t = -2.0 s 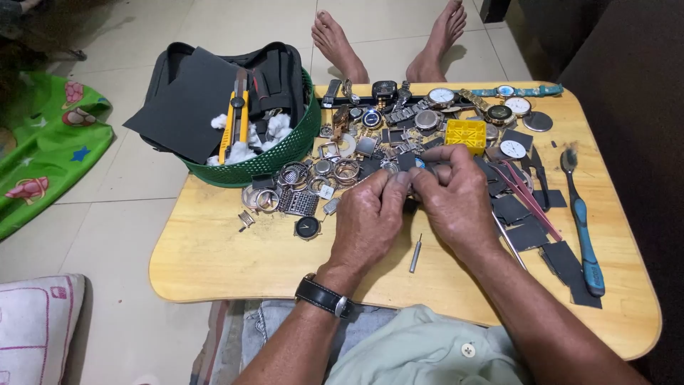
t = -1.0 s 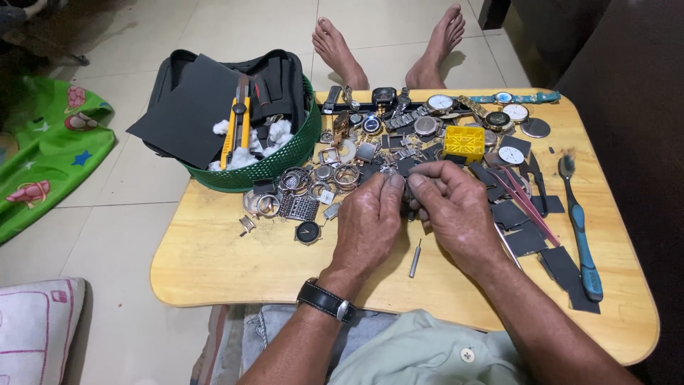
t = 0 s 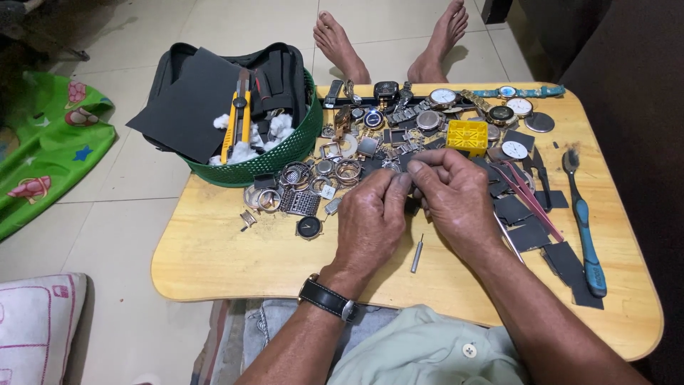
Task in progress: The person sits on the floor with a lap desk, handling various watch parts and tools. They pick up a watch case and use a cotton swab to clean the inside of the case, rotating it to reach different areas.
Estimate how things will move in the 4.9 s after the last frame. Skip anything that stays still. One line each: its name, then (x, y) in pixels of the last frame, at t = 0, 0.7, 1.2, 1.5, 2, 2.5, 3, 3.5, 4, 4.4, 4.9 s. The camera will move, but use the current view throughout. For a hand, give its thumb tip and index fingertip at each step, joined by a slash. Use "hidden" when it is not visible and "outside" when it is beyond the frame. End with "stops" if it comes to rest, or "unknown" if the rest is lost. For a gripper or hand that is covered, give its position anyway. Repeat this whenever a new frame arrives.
round metal watch case: (413, 191) (413, 186) (407, 183) (408, 182) (410, 180) (412, 178) (411, 184) stops
left hand: (400, 176)/(409, 191) (402, 175)/(406, 193) (393, 173)/(402, 188) (405, 169)/(405, 188) (404, 171)/(407, 186) (400, 179)/(409, 184) (397, 178)/(406, 178) (400, 183)/(411, 183) (408, 187)/(419, 192) (406, 189)/(416, 192) (402, 183)/(412, 191)
right hand: (416, 166)/(415, 159) (429, 154)/(441, 136) (420, 165)/(409, 168) (414, 179)/(412, 161) (411, 167)/(407, 157) (419, 162)/(413, 151) (420, 164)/(421, 154) (417, 161)/(423, 155) (424, 157)/(439, 145) (420, 164)/(427, 155) (420, 168)/(423, 156)

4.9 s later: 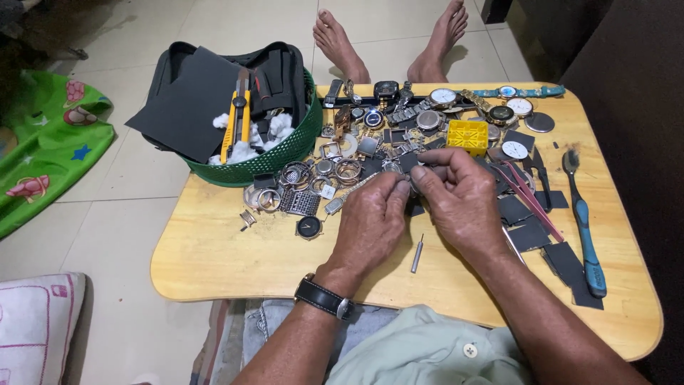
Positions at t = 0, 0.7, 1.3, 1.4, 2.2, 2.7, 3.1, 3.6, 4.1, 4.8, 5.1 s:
left hand: (401, 185)/(411, 192) (402, 186)/(413, 190) (409, 193)/(417, 199) (413, 194)/(417, 198) (410, 191)/(416, 200) (411, 194)/(415, 202) (416, 197)/(418, 204) (417, 194)/(418, 203) (399, 184)/(407, 196) stops
right hand: (418, 170)/(422, 157) (425, 173)/(426, 160) (430, 166)/(434, 155) (431, 164)/(437, 152) (424, 170)/(428, 159) (423, 172)/(422, 166) (427, 176)/(427, 164) (423, 173)/(426, 164) (422, 169)/(418, 157) (419, 165)/(423, 158) (421, 170)/(422, 161)

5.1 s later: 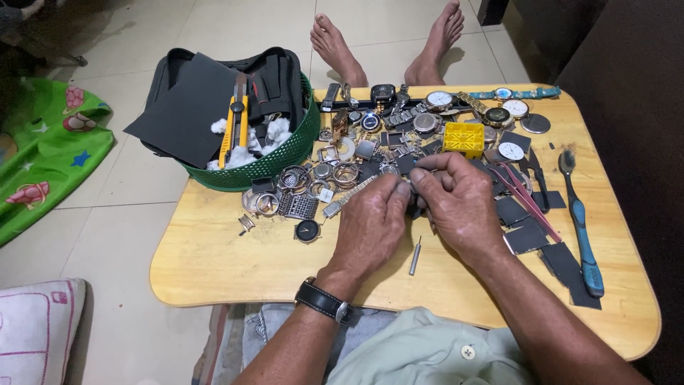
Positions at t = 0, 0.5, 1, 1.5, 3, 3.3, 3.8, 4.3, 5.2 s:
left hand: (400, 188)/(408, 203) (400, 188)/(408, 201) (394, 184)/(403, 200) (395, 182)/(406, 201) (397, 183)/(408, 197) (392, 181)/(406, 194) (401, 185)/(411, 193) (397, 184)/(412, 186) (410, 192)/(418, 194)
right hand: (417, 173)/(419, 164) (420, 168)/(424, 159) (418, 169)/(421, 159) (423, 164)/(426, 156) (418, 168)/(415, 158) (419, 165)/(415, 158) (425, 159)/(432, 145) (417, 166)/(418, 156) (416, 164)/(419, 153)

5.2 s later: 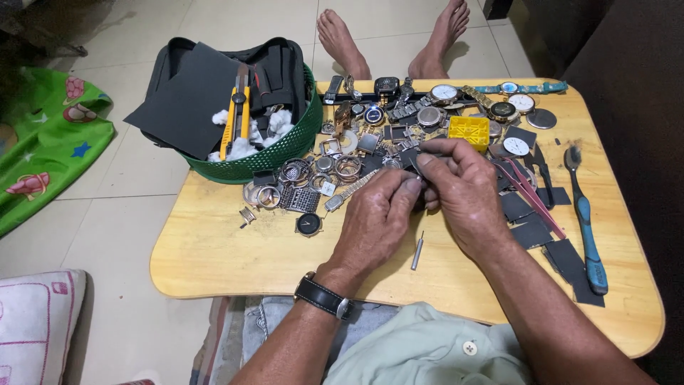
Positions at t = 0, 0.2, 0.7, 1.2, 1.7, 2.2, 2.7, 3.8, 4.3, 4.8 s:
round metal watch case: (421, 184) (422, 182) (418, 183) (410, 178) (413, 179) (408, 178) (402, 176) (409, 178) (419, 179) (412, 180)
left hand: (414, 185)/(422, 187) (415, 184)/(427, 188) (407, 185)/(421, 185) (396, 176)/(413, 180) (399, 181)/(415, 186) (395, 176)/(409, 185) (390, 172)/(407, 176) (393, 171)/(413, 179) (400, 173)/(417, 182) (395, 174)/(410, 186)
right hand: (420, 157)/(423, 146) (424, 151)/(426, 146) (420, 155)/(421, 148) (417, 160)/(418, 149) (418, 151)/(416, 152) (420, 155)/(418, 157) (417, 163)/(408, 157) (414, 161)/(413, 150) (422, 150)/(426, 146) (418, 153)/(424, 145)

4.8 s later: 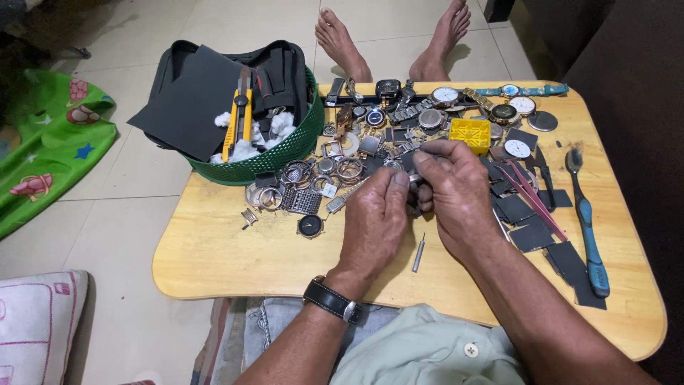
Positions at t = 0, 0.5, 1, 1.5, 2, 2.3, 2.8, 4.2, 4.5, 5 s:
round metal watch case: (414, 182) (409, 183) (405, 182) (401, 179) (407, 182) (409, 184) (404, 182) (398, 194) (396, 192) (397, 188)
small dark sandpaper piece: (410, 161) (408, 162) (406, 163) (405, 164) (409, 164) (409, 164) (406, 163) (372, 164) hidden hidden
left hand: (397, 176)/(412, 188) (393, 173)/(407, 190) (386, 168)/(403, 182) (383, 168)/(398, 187) (388, 172)/(403, 184) (390, 174)/(405, 185) (385, 171)/(402, 181) (369, 172)/(377, 173) (353, 176)/(344, 156) (313, 189)/(308, 165)
right hand: (419, 155)/(425, 147) (419, 154)/(419, 149) (412, 159)/(415, 150) (409, 160)/(407, 154) (414, 161)/(416, 156) (416, 158)/(418, 154) (410, 164)/(414, 153) (423, 187)/(413, 180) (414, 197)/(407, 188) (409, 194)/(406, 184)

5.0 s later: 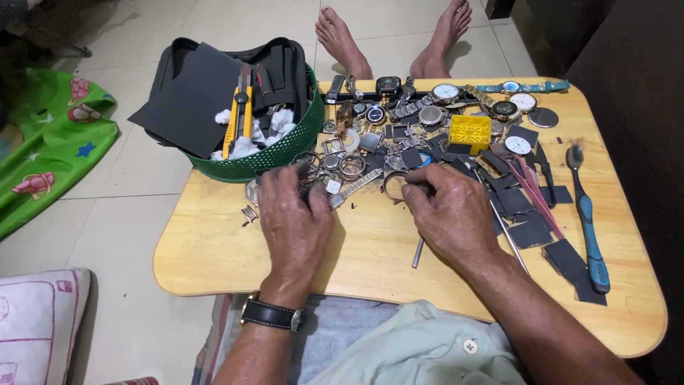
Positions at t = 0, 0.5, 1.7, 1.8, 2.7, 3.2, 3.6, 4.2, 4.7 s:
calculator watch keypad plate: (306, 197) (308, 196) (371, 169) (370, 189) hidden hidden hidden hidden hidden
small blue watch dial: (424, 160) (424, 160) (424, 160) (424, 160) (388, 177) (393, 178) (395, 175) hidden hidden
left hand: (313, 187)/(308, 163) (309, 202)/(292, 179) (375, 185)/(374, 181) (361, 172)/(364, 179) (365, 169)/(365, 172) (387, 182)/(386, 190) (392, 186)/(388, 192) (335, 172)/(338, 173) (332, 171)/(336, 176)
right hand: (409, 193)/(406, 183) (411, 194)/(406, 187) (390, 190)/(392, 174) (387, 191)/(390, 177) (395, 187)/(394, 163) (419, 183)/(437, 147) (412, 186)/(420, 156) (358, 190)/(352, 158) (346, 174)/(354, 156)

